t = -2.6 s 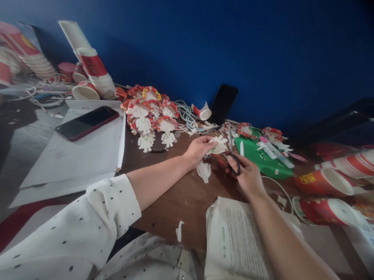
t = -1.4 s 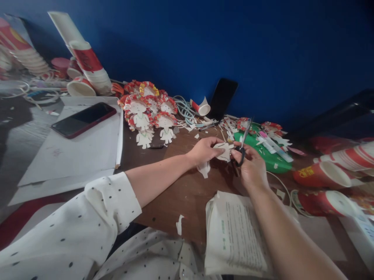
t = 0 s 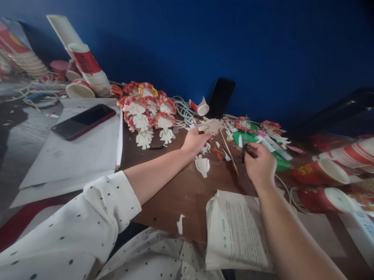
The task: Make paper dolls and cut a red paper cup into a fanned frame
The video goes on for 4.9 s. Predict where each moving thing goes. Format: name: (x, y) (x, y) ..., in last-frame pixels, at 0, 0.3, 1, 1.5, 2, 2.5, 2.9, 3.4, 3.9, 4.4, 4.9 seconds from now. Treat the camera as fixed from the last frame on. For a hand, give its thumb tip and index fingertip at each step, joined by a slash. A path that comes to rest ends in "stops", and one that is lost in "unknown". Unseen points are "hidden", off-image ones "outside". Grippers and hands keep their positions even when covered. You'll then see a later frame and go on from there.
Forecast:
black-handled scissors: (245, 145) (243, 151) (240, 152) (245, 153) (249, 152) (248, 154) stops
white marker with green end: (240, 142) (240, 142) (240, 142) (240, 142) (240, 142) (240, 142) (242, 142) (248, 143) (267, 141) (264, 147) (269, 146)
paper doll cutout with green lines: (211, 126) (207, 122) (209, 124) (212, 127) (212, 129) (213, 129) (213, 130) (216, 132) (219, 134) (225, 150) (225, 150)
left hand: (213, 134)/(210, 133) (206, 129)/(204, 129) (206, 130)/(205, 134) (209, 131)/(208, 133) (208, 133)/(207, 133) (209, 133)/(207, 134) (209, 134)/(207, 135) (209, 134)/(209, 137) (213, 136)/(212, 135) (214, 138)/(216, 137) (217, 158)/(219, 158)
right hand: (237, 147)/(244, 143) (239, 154)/(244, 150) (240, 156)/(245, 149) (244, 156)/(249, 156) (250, 157)/(252, 156) (249, 157)/(250, 152) (240, 151)/(244, 148) (244, 152)/(247, 152) (246, 146)/(247, 146) (242, 147)/(242, 148) (243, 148)/(243, 148)

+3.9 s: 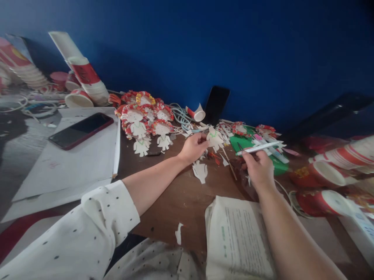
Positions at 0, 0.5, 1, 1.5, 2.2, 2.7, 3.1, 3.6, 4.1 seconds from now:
white marker with green end: (259, 148) (254, 149) (254, 148) (247, 148) (262, 148) (268, 152) (251, 156) (216, 158) (204, 163)
paper doll cutout with green lines: (215, 139) (222, 155) (222, 155) (222, 155) (224, 155) (222, 154) (195, 159) (185, 164) (186, 164)
left hand: (209, 142)/(208, 141) (210, 143)/(213, 142) (214, 163)/(217, 163) (210, 151)/(212, 151) (222, 154)/(220, 148) (221, 150)/(218, 150) (193, 158)/(189, 157) (179, 160)/(181, 159) (182, 165)/(187, 166)
right hand: (242, 151)/(243, 150) (238, 152)/(239, 153) (239, 153)/(239, 152) (245, 152)/(251, 145) (272, 141)/(267, 149) (278, 140)/(267, 148) (246, 150)/(250, 147) (218, 153)/(218, 153) (202, 165)/(202, 162)

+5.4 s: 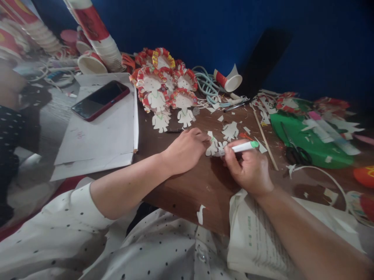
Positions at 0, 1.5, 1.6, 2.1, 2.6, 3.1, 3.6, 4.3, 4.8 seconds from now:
white marker with green end: (240, 148) (240, 147) (240, 147) (241, 147) (255, 153) (243, 150) stops
right hand: (226, 149)/(226, 149) (226, 147)/(227, 148) (227, 147)/(228, 148) (229, 146)/(230, 148) (237, 149)/(237, 150) (228, 149)/(230, 149) (226, 148)/(228, 149) stops

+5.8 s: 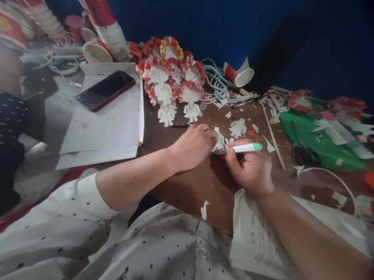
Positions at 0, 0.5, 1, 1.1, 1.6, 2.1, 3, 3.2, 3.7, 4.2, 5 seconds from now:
white marker with green end: (241, 149) (239, 148) (242, 147) (242, 147) (244, 146) (244, 146) (259, 143) (258, 143) (256, 144) (268, 140) (314, 120)
paper doll cutout with green lines: (219, 141) (218, 141) (219, 141) (219, 141) (219, 141) (219, 141) (218, 141) (218, 143) (219, 147) (220, 141) (288, 97)
left hand: (213, 145)/(215, 146) (212, 146)/(214, 146) (211, 145)/(215, 145) (212, 145)/(215, 145) (212, 145)/(215, 144) (211, 145)/(215, 144) (209, 143)/(215, 126) (208, 143)/(214, 132) (210, 143)/(211, 140) (210, 136)/(208, 136) (271, 103)/(262, 103)
right hand: (227, 149)/(227, 148) (226, 147)/(226, 149) (229, 146)/(228, 147) (229, 146)/(229, 147) (230, 145)/(231, 147) (230, 144)/(231, 147) (246, 143)/(246, 133) (246, 143)/(246, 133) (243, 144)/(243, 133) (254, 139)/(255, 128) (309, 114)/(307, 109)

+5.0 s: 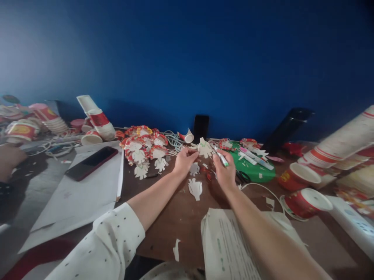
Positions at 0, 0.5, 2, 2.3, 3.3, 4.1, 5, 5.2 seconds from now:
white marker with green end: (220, 156) (219, 160) (195, 182) stops
paper doll cutout with green lines: (205, 148) (206, 153) (180, 177) stops
left hand: (199, 152)/(196, 152) (201, 156)/(197, 156) (180, 182)/(173, 183) stops
right hand: (215, 154)/(217, 151) (211, 158)/(215, 155) (187, 185)/(187, 183) (185, 187)/(184, 185) (184, 186)/(184, 185) (185, 185)/(185, 185) stops

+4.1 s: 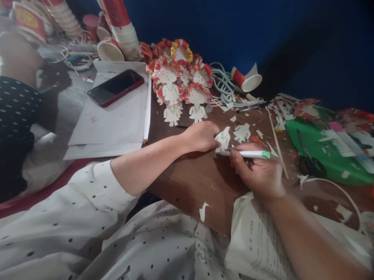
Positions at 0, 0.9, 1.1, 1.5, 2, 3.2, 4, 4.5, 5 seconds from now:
white marker with green end: (247, 154) (249, 153) (249, 154) (250, 152) (250, 152) (292, 141) (296, 142) (307, 140) (303, 147)
paper doll cutout with green lines: (223, 139) (223, 139) (223, 139) (223, 140) (223, 139) (230, 123) (224, 127) stops
plain white paper doll cutout: (235, 160) (235, 160) (235, 160) (235, 160) (235, 160) (235, 160) (235, 160) (236, 165) (230, 152)
left hand: (220, 145)/(212, 144) (219, 145)/(212, 144) (219, 145)/(211, 144) (220, 145)/(212, 144) (220, 145)/(211, 144) (224, 129)/(220, 131) (242, 157)/(247, 158) (253, 162)/(250, 166) (233, 149)/(230, 150)
right hand: (233, 153)/(232, 153) (235, 152)/(234, 152) (235, 151)/(234, 152) (236, 151)/(235, 152) (237, 150)/(237, 152) (278, 139)/(280, 127) (284, 137)/(285, 125) (297, 133)/(297, 123) (287, 143)/(278, 136)

